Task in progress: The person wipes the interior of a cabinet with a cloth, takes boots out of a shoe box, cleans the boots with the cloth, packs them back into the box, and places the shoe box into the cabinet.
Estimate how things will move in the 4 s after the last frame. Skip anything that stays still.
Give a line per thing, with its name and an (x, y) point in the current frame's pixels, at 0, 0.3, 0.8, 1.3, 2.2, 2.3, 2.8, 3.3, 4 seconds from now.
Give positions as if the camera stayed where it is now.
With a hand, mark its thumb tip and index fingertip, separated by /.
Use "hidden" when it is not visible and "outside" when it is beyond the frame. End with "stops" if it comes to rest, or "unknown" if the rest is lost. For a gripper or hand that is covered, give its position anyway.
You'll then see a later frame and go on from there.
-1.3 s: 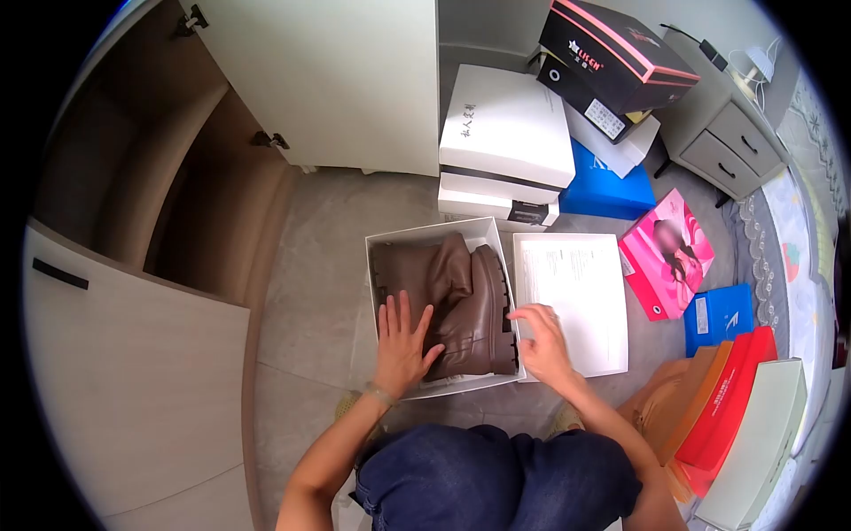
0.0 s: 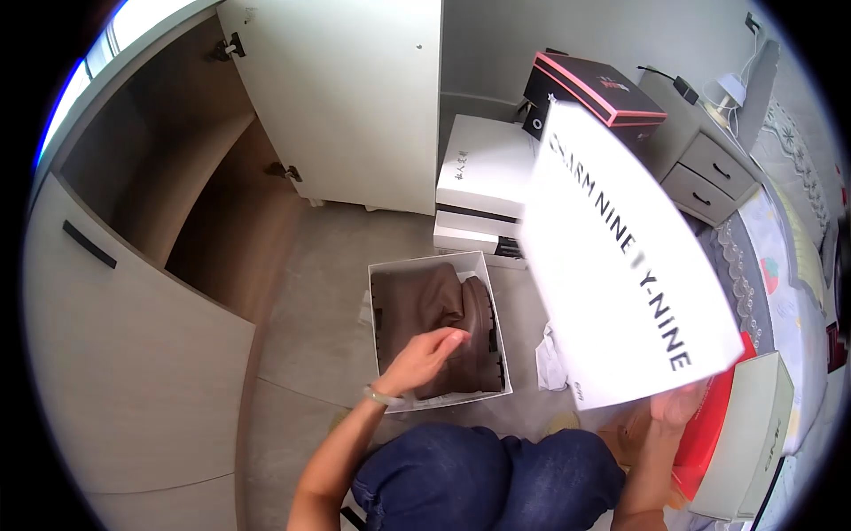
white shoe box lid with CHARM NINETY-NINE lettering: (618, 265) (485, 254) (434, 322) (435, 329) (440, 333) (439, 332) (394, 307) (242, 152) (145, 145)
white shoe box base: (437, 329) hidden hidden hidden (437, 363) (436, 362) (402, 338) (285, 272) (167, 185)
left hand: (458, 336)/(465, 334) (420, 325)/(418, 307) (389, 346)/(378, 332) (396, 356)/(383, 343) (374, 364)/(391, 367) (370, 368)/(388, 370) (329, 367)/(349, 365) (180, 303)/(149, 264) (207, 157)/(202, 114)
right hand: (683, 389)/(688, 335) (603, 352)/(581, 315) (498, 348)/(503, 363) (501, 362)/(506, 366) (507, 353)/(495, 356) (508, 350)/(491, 346) (477, 311)/(458, 298) (387, 162)/(360, 159) (340, 186)/(332, 196)

